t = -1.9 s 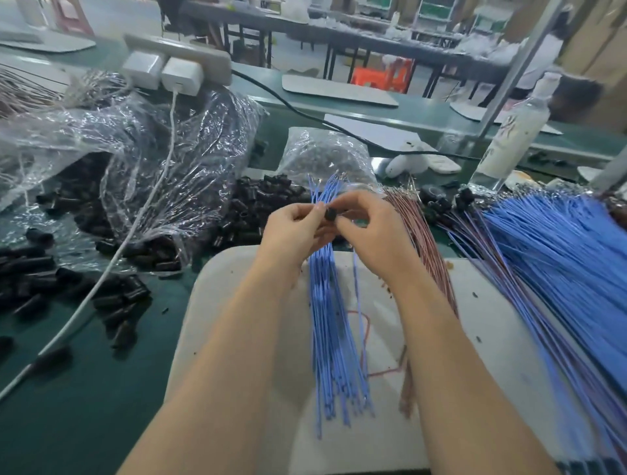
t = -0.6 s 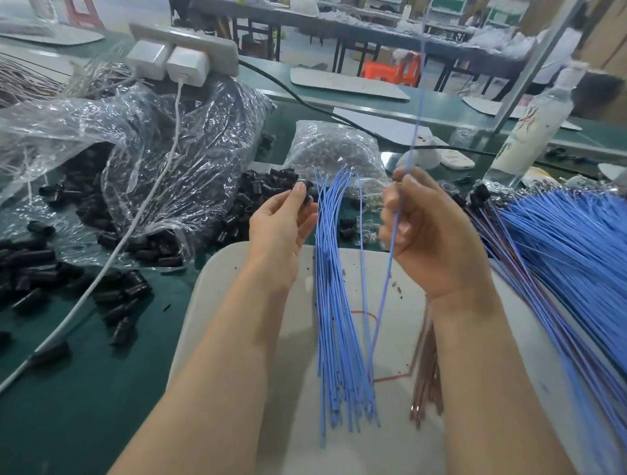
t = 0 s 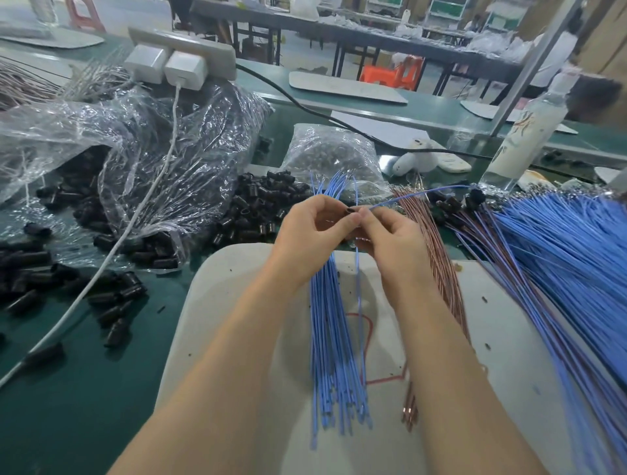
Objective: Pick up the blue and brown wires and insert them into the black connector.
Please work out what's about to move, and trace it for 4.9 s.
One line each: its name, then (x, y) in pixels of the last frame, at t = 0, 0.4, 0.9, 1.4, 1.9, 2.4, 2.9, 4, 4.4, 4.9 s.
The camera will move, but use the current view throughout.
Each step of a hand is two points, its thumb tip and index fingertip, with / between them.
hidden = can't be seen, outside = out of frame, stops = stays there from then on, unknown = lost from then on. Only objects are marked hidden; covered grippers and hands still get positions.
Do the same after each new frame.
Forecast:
black connector: (350, 211) (319, 206) (327, 211) (349, 218) hidden hidden hidden hidden hidden hidden
black connector: hidden hidden hidden hidden hidden hidden (328, 214) (331, 217) (332, 223) (343, 225)
blue wire: (431, 190) (443, 193) (451, 184) (460, 196) (465, 206) (458, 206) (453, 205) (458, 201) (455, 195) (460, 205)
left hand: (358, 217)/(352, 217) (323, 211)/(327, 198) (328, 215)/(337, 206) (350, 220)/(352, 210) (283, 215)/(272, 186) (273, 229)/(274, 216) (328, 220)/(325, 211) (337, 222)/(335, 219) (340, 225)/(327, 226) (356, 227)/(345, 224)
right hand: (362, 209)/(349, 211) (422, 190)/(415, 190) (407, 187)/(401, 189) (398, 192)/(390, 195) (426, 198)/(417, 198) (412, 199)/(404, 200) (411, 198)/(404, 199) (414, 194)/(406, 196) (403, 192)/(396, 195) (387, 192)/(380, 197)

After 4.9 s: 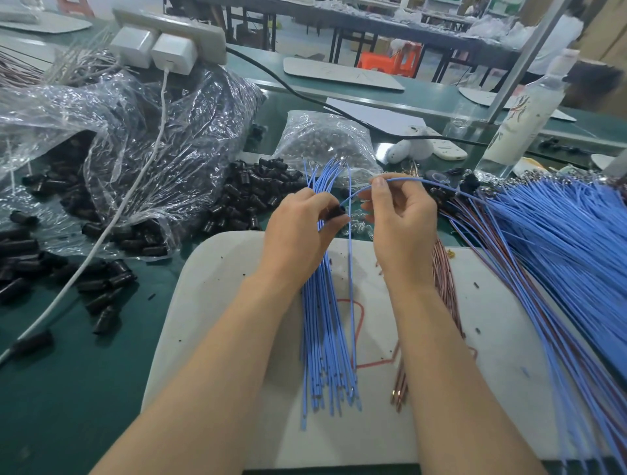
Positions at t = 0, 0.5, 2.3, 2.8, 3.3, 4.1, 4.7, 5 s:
black connector: (335, 212) (352, 202) (321, 178) (327, 181) (319, 178) (327, 187) (314, 182) (327, 183)
blue wire: (451, 189) (453, 195) (292, 358) (293, 367) (298, 360) (316, 356) (315, 362) (325, 361)
left hand: (347, 213)/(336, 210) (343, 207)/(349, 199) (326, 189)/(327, 188) (330, 189)/(329, 188) (326, 184)/(321, 187) (331, 192)/(326, 195) (320, 186)/(316, 189) (333, 189)/(328, 191)

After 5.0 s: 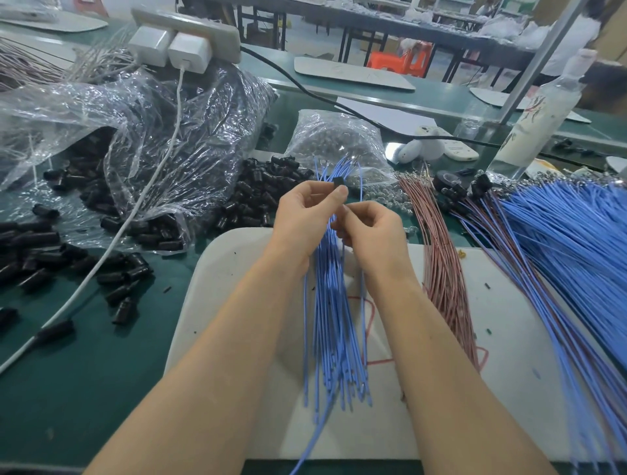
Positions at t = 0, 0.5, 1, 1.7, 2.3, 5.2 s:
black connector: (339, 181) (340, 181) (312, 177) (313, 178) (387, 222) (297, 174)
blue wire: (335, 357) (340, 357) (328, 349) (320, 346) (332, 356) (295, 296)
brown wire: hidden hidden hidden hidden (509, 203) (260, 295)
left hand: (346, 188)/(340, 189) (346, 188)/(340, 191) (312, 178)/(312, 186) (316, 185)/(315, 186) (384, 230)/(385, 229) (298, 180)/(308, 185)
right hand: (342, 207)/(338, 207) (340, 208)/(337, 210) (307, 232)/(314, 244) (431, 237)/(433, 238) (473, 192)/(473, 188) unknown

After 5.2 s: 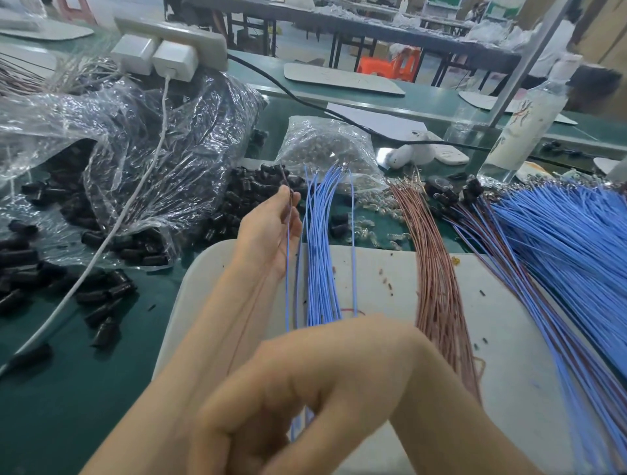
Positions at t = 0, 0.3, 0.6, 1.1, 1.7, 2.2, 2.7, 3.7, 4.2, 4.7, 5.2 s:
black connector: (286, 183) (309, 185) (322, 190) (309, 182) (312, 185) (350, 194) (359, 214) (350, 214) (356, 212) stops
blue wire: (287, 309) (298, 343) (309, 352) (310, 346) (301, 346) (310, 364) (311, 368) (309, 370) (308, 371) (305, 375) (295, 372)
brown wire: (251, 309) (283, 343) (287, 348) (306, 346) (327, 352) (331, 354) (337, 364) (330, 366) stops
left hand: (288, 189)/(298, 194) (313, 192)/(318, 197) (324, 197)/(325, 199) (312, 189)/(316, 191) (311, 192)/(316, 192) (346, 207)/(356, 191) (358, 226)/(369, 213) (355, 225)/(359, 213) (359, 225)/(365, 213) stops

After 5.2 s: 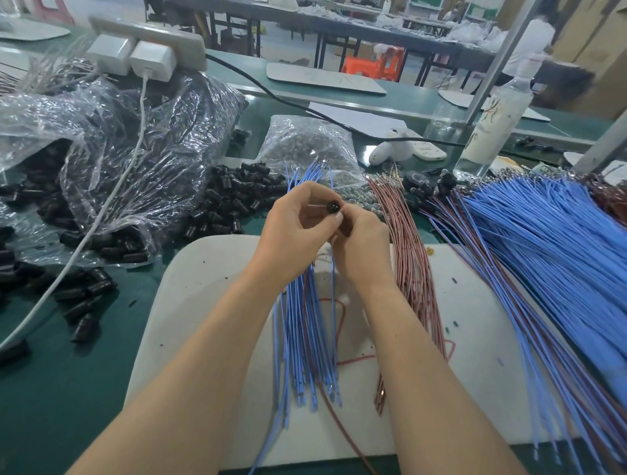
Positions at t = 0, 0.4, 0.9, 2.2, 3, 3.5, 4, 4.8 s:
black connector: (333, 208) (305, 193) (305, 196) (291, 180) (322, 204) (312, 208) (314, 208) (329, 222)
blue wire: (277, 362) (286, 351) (305, 354) (244, 357) (264, 360) (298, 360) (304, 363) (294, 370)
brown wire: (312, 357) (318, 351) (322, 349) (247, 342) (241, 428) (256, 376) (254, 384) (236, 413)
small metal spring: hidden hidden hidden (336, 205) (340, 204) (333, 198) (325, 207) (336, 221)
left hand: (338, 220)/(342, 205) (308, 199)/(311, 187) (307, 202)/(312, 191) (285, 182)/(303, 194) (322, 212)/(317, 217) (309, 211)/(310, 218) (307, 210)/(307, 217) (323, 227)/(332, 223)
right hand: (334, 226)/(321, 221) (386, 219)/(377, 211) (359, 218)/(355, 213) (335, 210)/(332, 202) (316, 200)/(327, 202) (336, 201)/(330, 179) (332, 205)/(328, 202) (337, 224)/(335, 216)

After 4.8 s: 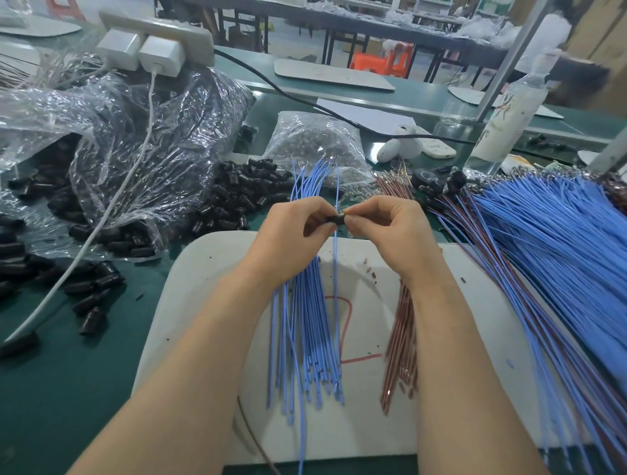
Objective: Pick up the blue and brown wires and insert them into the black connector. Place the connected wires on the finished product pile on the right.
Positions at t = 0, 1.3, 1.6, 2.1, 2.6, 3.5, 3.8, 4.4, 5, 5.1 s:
blue wire: (299, 367) (519, 357) hidden hidden hidden hidden hidden hidden hidden hidden
left hand: (330, 224)/(339, 220) (501, 208)/(508, 213) (481, 212)/(494, 213) (226, 148)/(233, 138) (232, 146)/(236, 136) (228, 145)/(233, 135) (226, 146)/(232, 136) (230, 142)/(237, 133) (316, 194)/(317, 195) (307, 199)/(309, 198)
right hand: (345, 221)/(343, 213) (517, 255)/(520, 259) (506, 229)/(516, 223) (299, 200)/(287, 187) (295, 190)/(290, 177) (311, 185)/(296, 177) (293, 192)/(306, 186) (280, 194)/(292, 191) (320, 188)/(318, 200) (336, 202)/(334, 211)

